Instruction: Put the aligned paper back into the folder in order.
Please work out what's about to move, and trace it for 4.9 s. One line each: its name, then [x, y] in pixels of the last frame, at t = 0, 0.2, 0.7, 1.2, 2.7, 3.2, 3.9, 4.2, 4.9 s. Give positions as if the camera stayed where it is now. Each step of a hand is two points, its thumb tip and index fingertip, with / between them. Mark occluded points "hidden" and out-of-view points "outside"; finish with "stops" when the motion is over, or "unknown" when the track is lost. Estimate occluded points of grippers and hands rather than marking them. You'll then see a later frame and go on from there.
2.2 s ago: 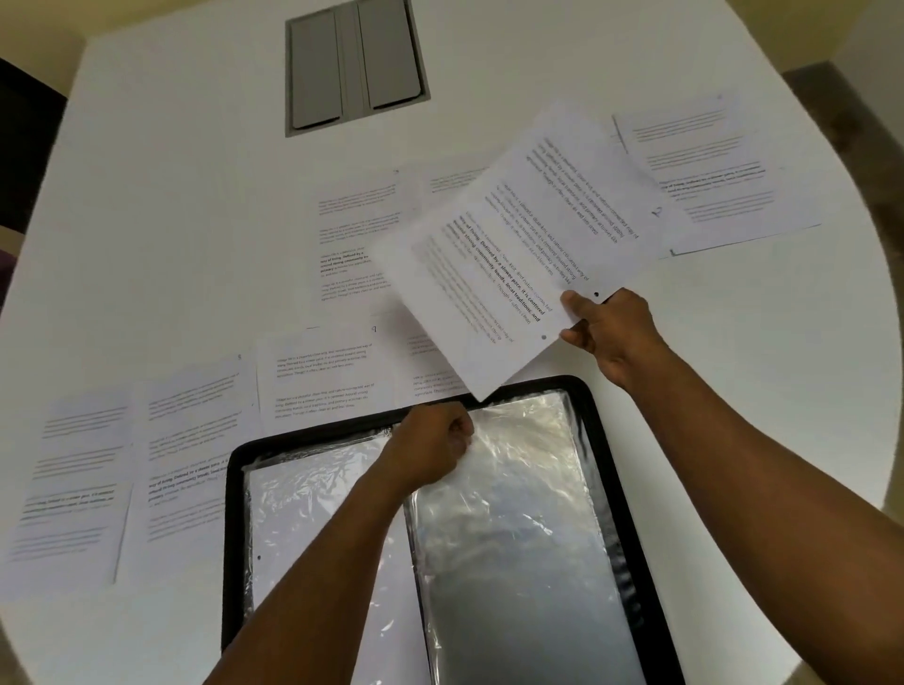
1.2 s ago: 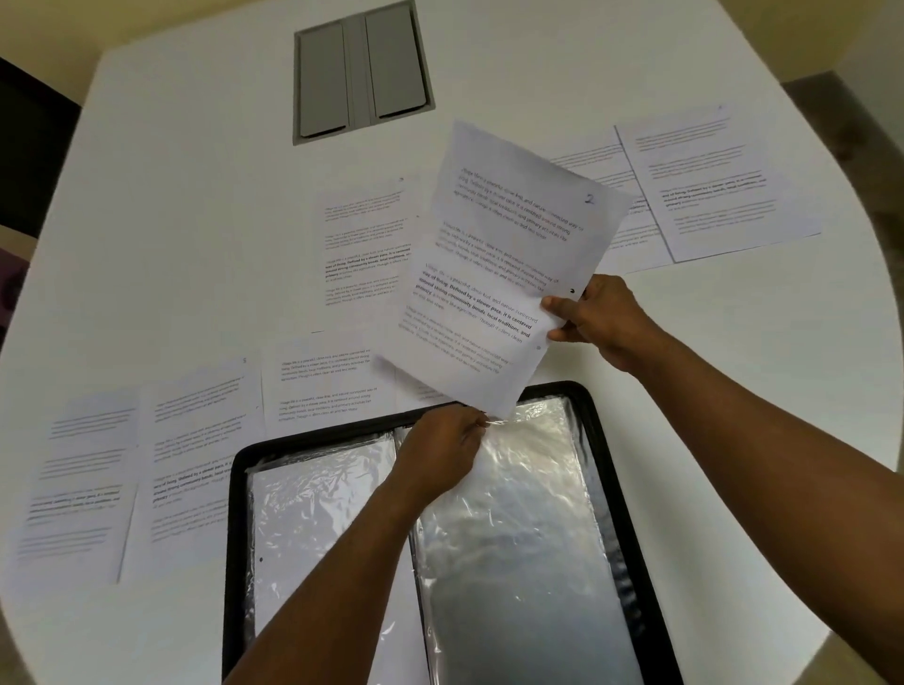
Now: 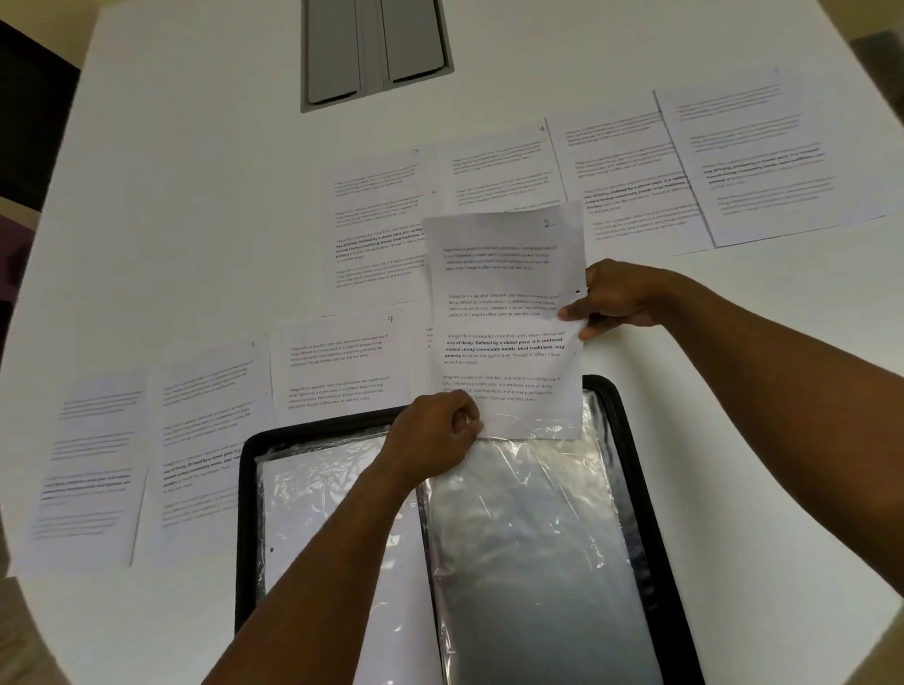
printed sheet numbered 2: [506, 325] [507, 320] [500, 341] [487, 389] [527, 563] [531, 578] [505, 599] [408, 624] [370, 568]
clear plastic sleeve: [534, 558] [535, 555] [534, 554] [534, 559] [528, 550] [530, 554] [505, 560] [421, 578] [377, 558]
left hand: [479, 424]/[474, 419] [453, 434]/[459, 428] [456, 414]/[461, 415] [500, 422]/[497, 424] [438, 431]/[450, 432] [442, 427]/[456, 429] [453, 500]/[439, 467] [355, 607]/[356, 537] [259, 601]/[259, 578]
right hand: [561, 319]/[554, 307] [562, 314]/[556, 304] [550, 331]/[543, 326] [536, 369]/[527, 360] [542, 401]/[540, 408] [540, 402]/[534, 395] [512, 530]/[499, 527] [373, 536]/[356, 537] [362, 604]/[358, 527]

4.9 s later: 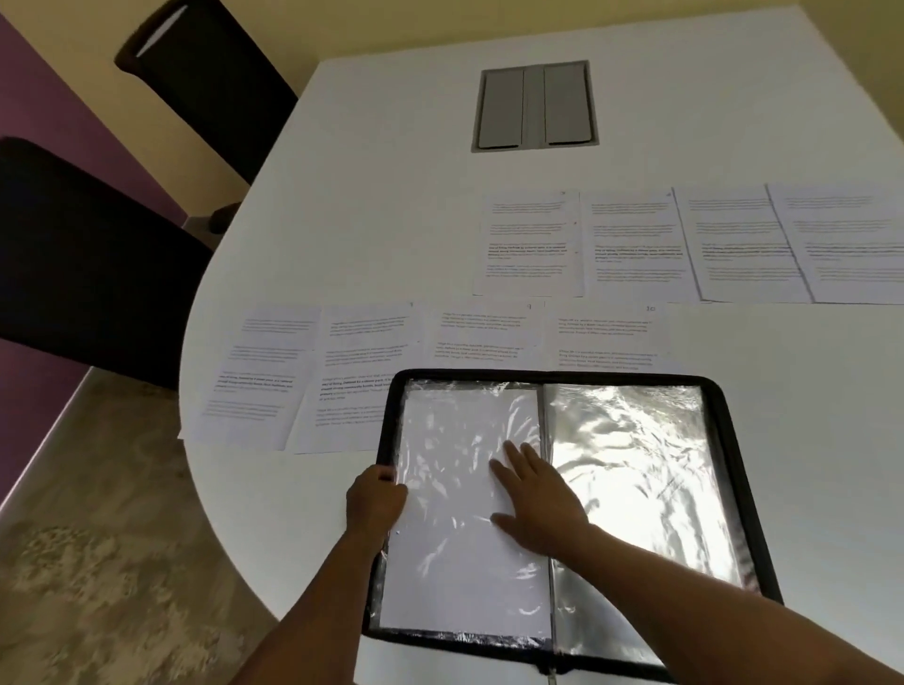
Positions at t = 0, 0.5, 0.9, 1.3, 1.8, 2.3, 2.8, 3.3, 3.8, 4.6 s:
printed sheet numbered 2: [466, 511] [466, 483] stops
printed sheet numbered 3: [528, 244] [528, 244] [528, 244] [527, 242] [514, 230] [554, 310] [657, 440] [737, 434] [774, 403] [784, 339]
clear plastic sleeve: [466, 511] [466, 482] stops
clear plastic sleeve: [643, 508] [643, 508] [643, 508] [643, 508] [643, 508] [643, 508] [643, 508] [586, 529] [586, 527] [596, 562]
left hand: [400, 492]/[397, 477] [451, 392]/[435, 376] [501, 282]/[473, 270] [511, 268]/[472, 260] [470, 247]/[466, 236] [491, 341]/[490, 324] [565, 475]/[570, 467] [596, 465]/[584, 437] [607, 423]/[599, 395] [598, 418]/[601, 414]
right hand: [490, 510]/[492, 450] [508, 408]/[526, 384] [554, 290]/[576, 271] [541, 277]/[557, 265] [550, 258]/[574, 251] [609, 338]/[626, 314] [733, 427]/[726, 416] [833, 424]/[825, 416] [874, 392]/[863, 386] [857, 337]/[853, 333]

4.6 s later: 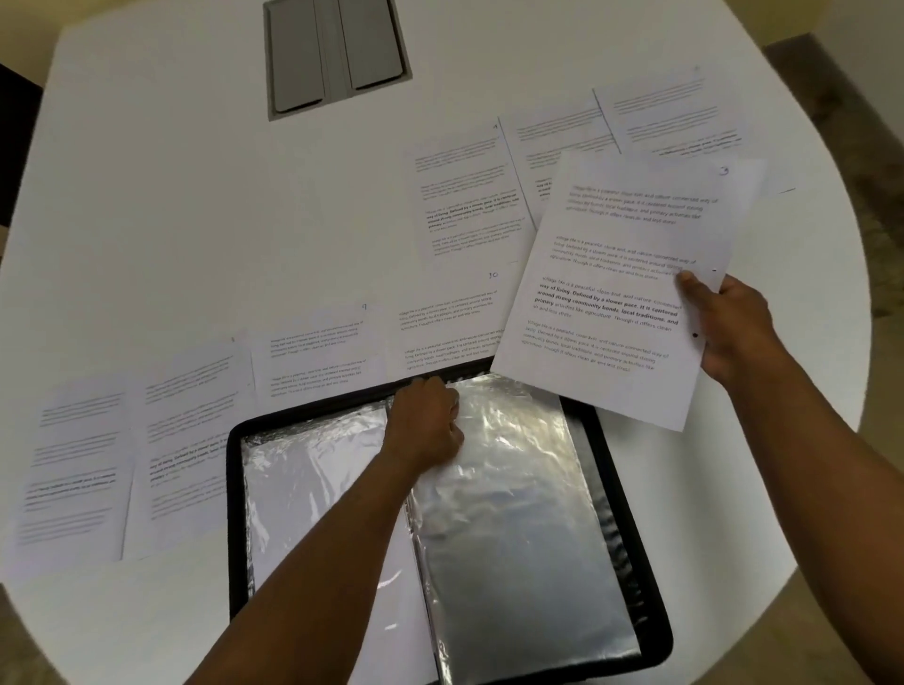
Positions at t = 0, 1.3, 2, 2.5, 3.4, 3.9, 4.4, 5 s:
printed sheet numbered 3: [621, 282] [464, 237] [466, 241] [479, 266] [473, 300] [453, 319] [457, 353] [478, 415]
clear plastic sleeve: [520, 525] [520, 540] [522, 543] [520, 550] [520, 558] [515, 557] [519, 553] [513, 545]
left hand: [449, 425]/[449, 423] [442, 392]/[454, 395] [459, 394]/[472, 394] [427, 406]/[433, 389] [411, 395]/[422, 382] [444, 392]/[446, 387] [484, 376]/[484, 380] [441, 387]/[444, 390]
right hand: [677, 276]/[676, 269] [501, 262]/[504, 252] [504, 273]/[507, 265] [522, 275]/[522, 265] [514, 295]/[512, 283] [489, 303]/[488, 297] [498, 321]/[500, 324] [495, 331]/[508, 327]

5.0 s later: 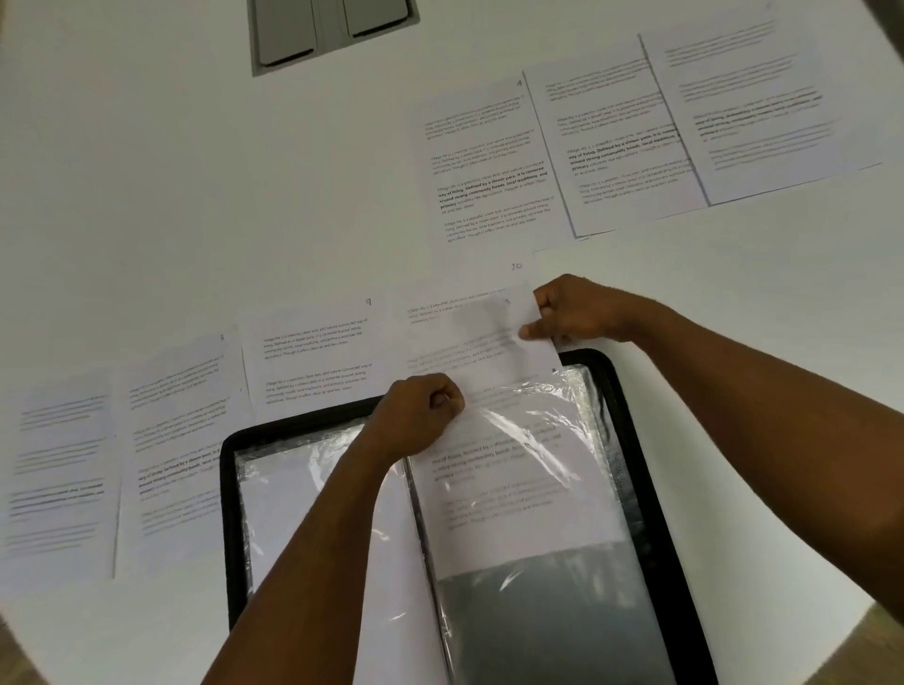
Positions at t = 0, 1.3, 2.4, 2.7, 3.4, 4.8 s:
printed sheet numbered 3: [501, 438] [533, 565] [414, 639] [348, 624] [374, 554] [351, 503]
printed sheet numbered 4: [487, 167] [487, 167] [487, 167] [487, 167] [487, 167] [444, 173]
clear plastic sleeve: [525, 537] [533, 538] [437, 554] [378, 558] [388, 533] [352, 499]
left hand: [458, 400]/[461, 405] [437, 403]/[443, 408] [339, 605]/[341, 536] [245, 622]/[261, 588] [306, 566]/[277, 530] [386, 210]/[389, 202]
right hand: [521, 337]/[537, 333] [565, 356]/[581, 367] [352, 573]/[367, 598] [253, 629]/[249, 618] [366, 601]/[385, 537] [472, 210]/[481, 210]

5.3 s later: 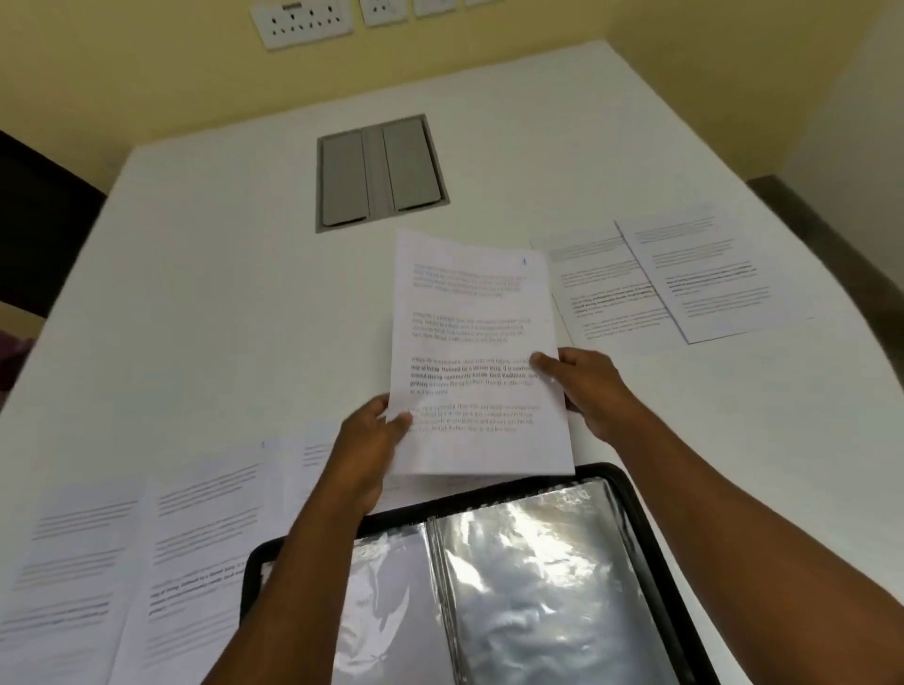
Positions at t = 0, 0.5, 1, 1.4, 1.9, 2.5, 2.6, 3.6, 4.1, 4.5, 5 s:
printed sheet numbered 4: [476, 356] [534, 523] [641, 580] [684, 522] [694, 443] [666, 393] [659, 390] [513, 360] [511, 402] [488, 436] [516, 492]
clear plastic sleeve: [551, 593] [551, 593] [551, 593] [546, 625] [553, 641] [562, 660] [562, 663] [561, 668] stops
left hand: [409, 416]/[409, 395] [449, 612]/[455, 581] outside/[478, 662] [500, 604]/[482, 561] [491, 551]/[492, 531] [496, 542]/[494, 542] [508, 552]/[503, 543] [508, 518]/[512, 512] [471, 526]/[477, 522] [475, 519]/[478, 521] [530, 509]/[529, 513]
right hand: [532, 355]/[534, 364] [614, 515]/[612, 514] [751, 605]/[741, 587] [798, 556]/[791, 537] [785, 484]/[787, 475] [730, 431]/[731, 423] [722, 427]/[722, 419] [561, 392]/[562, 377] [568, 408]/[561, 388] [543, 430]/[534, 414] [560, 476]/[556, 465]

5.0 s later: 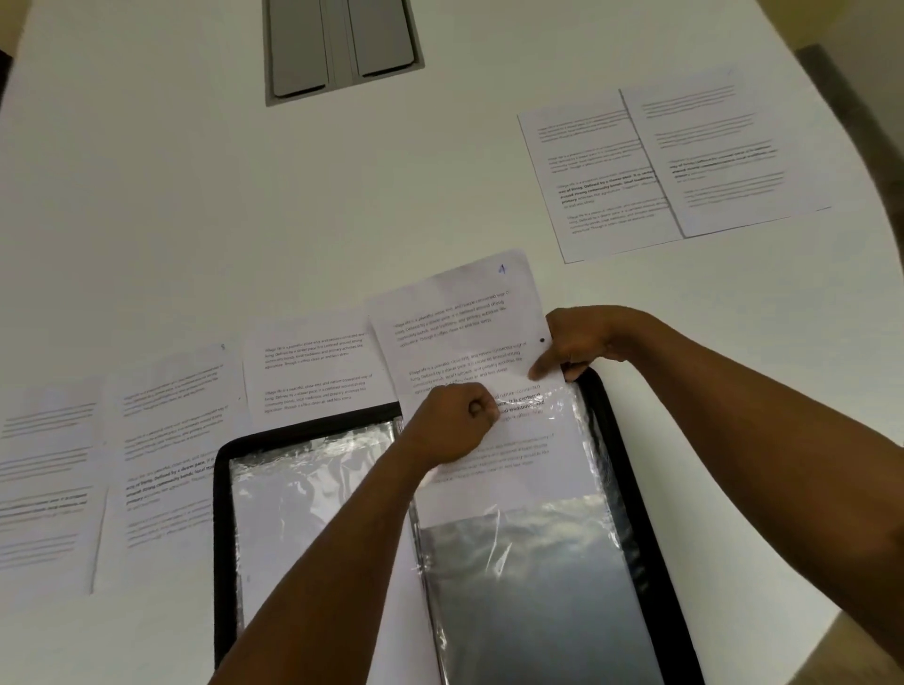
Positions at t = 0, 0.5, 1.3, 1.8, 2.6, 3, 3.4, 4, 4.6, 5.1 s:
printed sheet numbered 4: [484, 393] [503, 455] [517, 517] [523, 560] [526, 619] outside [310, 657] [318, 640] [318, 589] hidden
clear plastic sleeve: [523, 548] [521, 544] [520, 545] [523, 553] [525, 615] outside [312, 665] [320, 644] [318, 589] hidden
left hand: [495, 409]/[494, 413] [466, 412]/[468, 412] [464, 411]/[465, 412] [464, 410]/[468, 410] [484, 471]/[454, 425] [390, 607]/[371, 531] [232, 620]/[238, 609] [342, 630]/[319, 564] [498, 457]/[471, 420] [589, 276]/[570, 241]
right hand: [528, 377]/[526, 366] [524, 372]/[528, 363] [510, 381]/[507, 374] [531, 403]/[528, 412] [540, 468]/[529, 481] [381, 525]/[357, 567] [375, 639]/[372, 573] [368, 658]/[372, 579] [539, 448]/[558, 406] [632, 265]/[655, 234]

